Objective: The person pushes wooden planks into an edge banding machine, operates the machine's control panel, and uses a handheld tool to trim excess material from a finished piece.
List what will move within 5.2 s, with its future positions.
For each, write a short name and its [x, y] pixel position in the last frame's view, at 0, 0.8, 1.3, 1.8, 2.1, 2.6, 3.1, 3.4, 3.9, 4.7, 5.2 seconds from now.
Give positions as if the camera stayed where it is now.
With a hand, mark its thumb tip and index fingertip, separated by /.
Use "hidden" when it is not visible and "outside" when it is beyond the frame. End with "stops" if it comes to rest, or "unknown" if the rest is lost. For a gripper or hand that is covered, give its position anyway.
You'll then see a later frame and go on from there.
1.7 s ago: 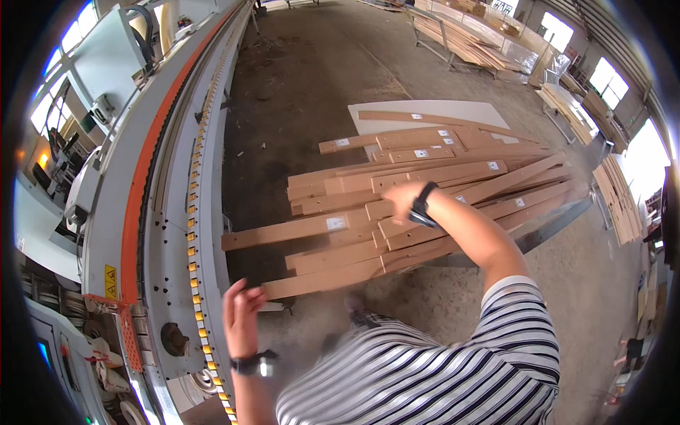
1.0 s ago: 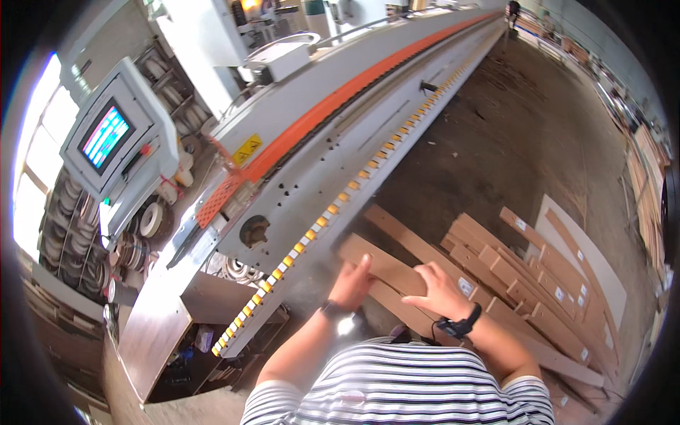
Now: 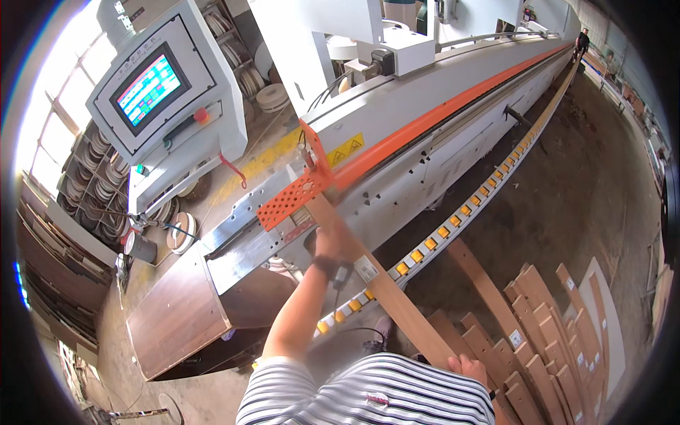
long brown wooden plank: [443, 356] [524, 406] [479, 406] [481, 396] [486, 379] [451, 370] [447, 364] [455, 359] [467, 345] [611, 318] [611, 318]
left hand: [340, 216]/[340, 224] [325, 217]/[322, 217] [352, 211]/[346, 210] [337, 209]/[330, 206] [336, 220]/[330, 214] [328, 207]/[324, 221] [335, 205]/[329, 220] [334, 204]/[329, 220] [347, 197]/[340, 213] [410, 260]/[411, 258] [418, 328]/[417, 329]
right hand: [450, 360]/[460, 366] [426, 357]/[429, 360] outside outside [479, 380]/[483, 374] [471, 381]/[478, 386] [472, 380]/[478, 383] [473, 382]/[478, 384] [485, 365]/[487, 375] [478, 381]/[495, 367] [500, 403]/[514, 390]

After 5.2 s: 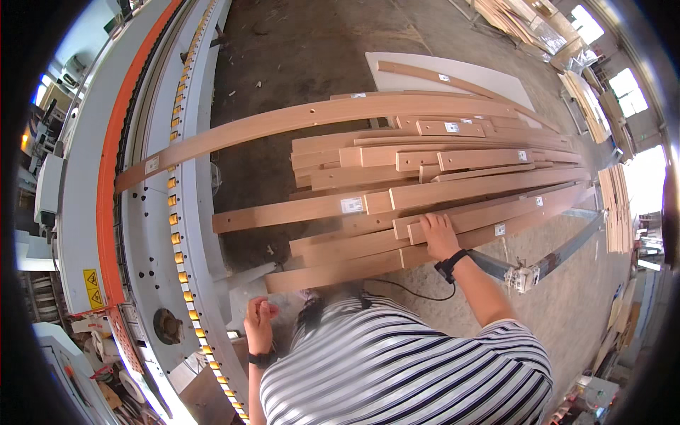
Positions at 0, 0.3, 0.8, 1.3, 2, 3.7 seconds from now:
long brown wooden plank: [499, 214] [482, 223] [373, 279] [357, 274] [355, 282] [341, 140]
left hand: [263, 300]/[267, 299] [304, 289]/[301, 271] [155, 302]/[157, 298] [155, 307]/[163, 306] [147, 307]/[164, 308] [271, 294]/[269, 286]
right hand: [426, 238]/[421, 218] [384, 250]/[373, 227] [417, 264]/[415, 239] [383, 247]/[400, 239] [384, 255]/[400, 252] [414, 234]/[407, 219]

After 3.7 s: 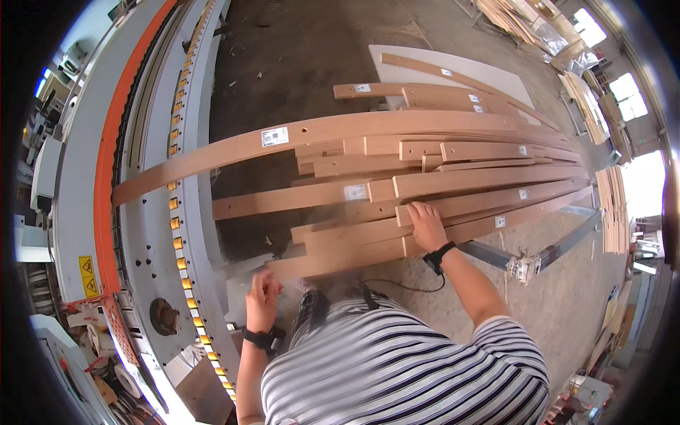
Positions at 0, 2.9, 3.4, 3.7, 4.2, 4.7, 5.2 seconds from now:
long brown wooden plank: [483, 202] [211, 158] [100, 138] stops
long brown wooden plank: [489, 225] hidden [489, 224] [446, 232] [379, 261] [339, 260] [338, 260]
left hand: [271, 279]/[269, 271] [159, 240]/[153, 234] [284, 270]/[284, 263] [297, 276]/[300, 260] [153, 303]/[158, 299] [151, 283]/[163, 285] [142, 291]/[159, 291]
right hand: [416, 223]/[409, 206] [391, 207]/[391, 186] [436, 243]/[430, 226] [359, 263]/[345, 234] [422, 241]/[431, 241] [350, 258]/[370, 255] [350, 250]/[369, 248]

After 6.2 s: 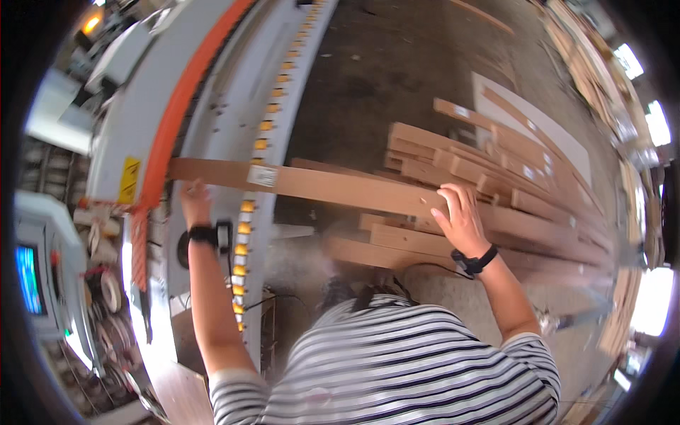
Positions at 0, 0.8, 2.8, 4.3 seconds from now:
long brown wooden plank: [412, 200] outside stops
long brown wooden plank: hidden [490, 279] [444, 305] [360, 334]
left hand: [201, 178]/[201, 180] [329, 245]/[333, 244] [192, 249]/[197, 247] [185, 229]/[185, 237]
right hand: [437, 205]/[443, 190] [432, 278]/[434, 252] [425, 275]/[441, 275] [440, 263]/[449, 264]

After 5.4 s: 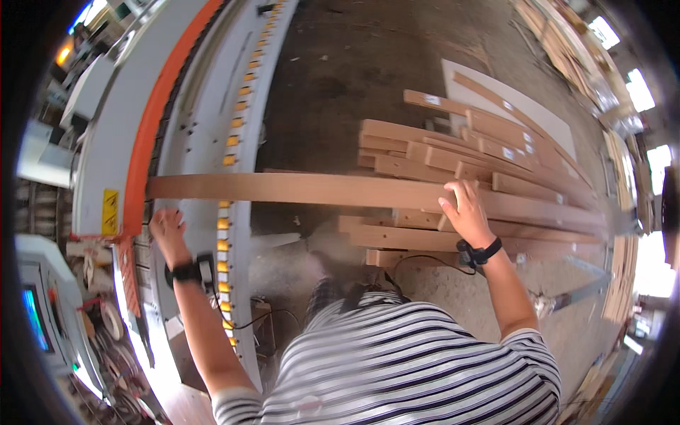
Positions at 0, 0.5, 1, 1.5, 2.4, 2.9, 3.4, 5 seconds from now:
long brown wooden plank: [414, 195] outside stops
long brown wooden plank: hidden [466, 243] [427, 268] [395, 267] [372, 276] [373, 261] outside outside
left hand: [145, 231]/[146, 227] [300, 270]/[302, 265] [192, 261]/[204, 254] [162, 259]/[170, 266] [150, 261]/[168, 266] [149, 236]/[164, 244] [174, 217]/[169, 211] [193, 277]/[193, 268]
right hand: [430, 199]/[434, 187] [411, 248]/[406, 231] [432, 262]/[433, 250] [402, 263]/[424, 256] [388, 264]/[408, 260] [386, 240]/[405, 241] [401, 244]/[400, 228] [426, 270]/[427, 257]

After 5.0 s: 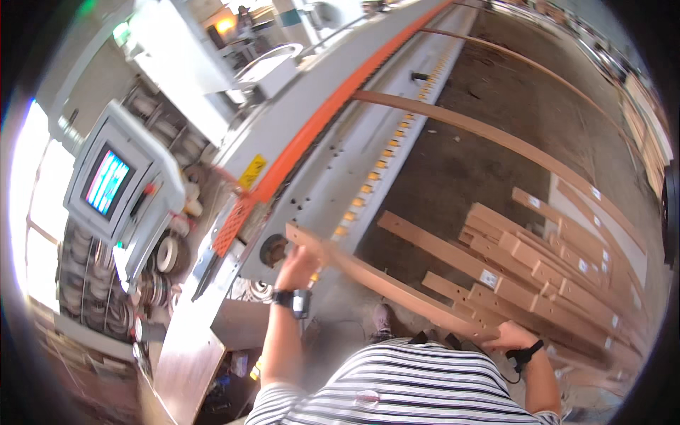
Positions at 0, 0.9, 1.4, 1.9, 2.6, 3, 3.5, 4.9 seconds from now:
long brown wooden plank: [467, 329] [425, 318] [421, 314] [442, 276] [524, 177] stops
long brown wooden plank: hidden hidden hidden hidden [582, 332] [548, 338] [506, 334] [439, 303]
left hand: [308, 250]/[311, 245] [285, 221]/[291, 233] [281, 221]/[289, 235] [265, 213]/[263, 214] [403, 287]/[404, 281] [421, 297]/[421, 289] [297, 234]/[300, 237] [287, 217]/[292, 227]
right hand: [483, 344]/[489, 336] [448, 314]/[462, 321] [450, 313]/[464, 319] [444, 266]/[452, 269] [540, 313]/[545, 298] [459, 315]/[464, 293] [518, 324]/[523, 331] [450, 295]/[461, 305]

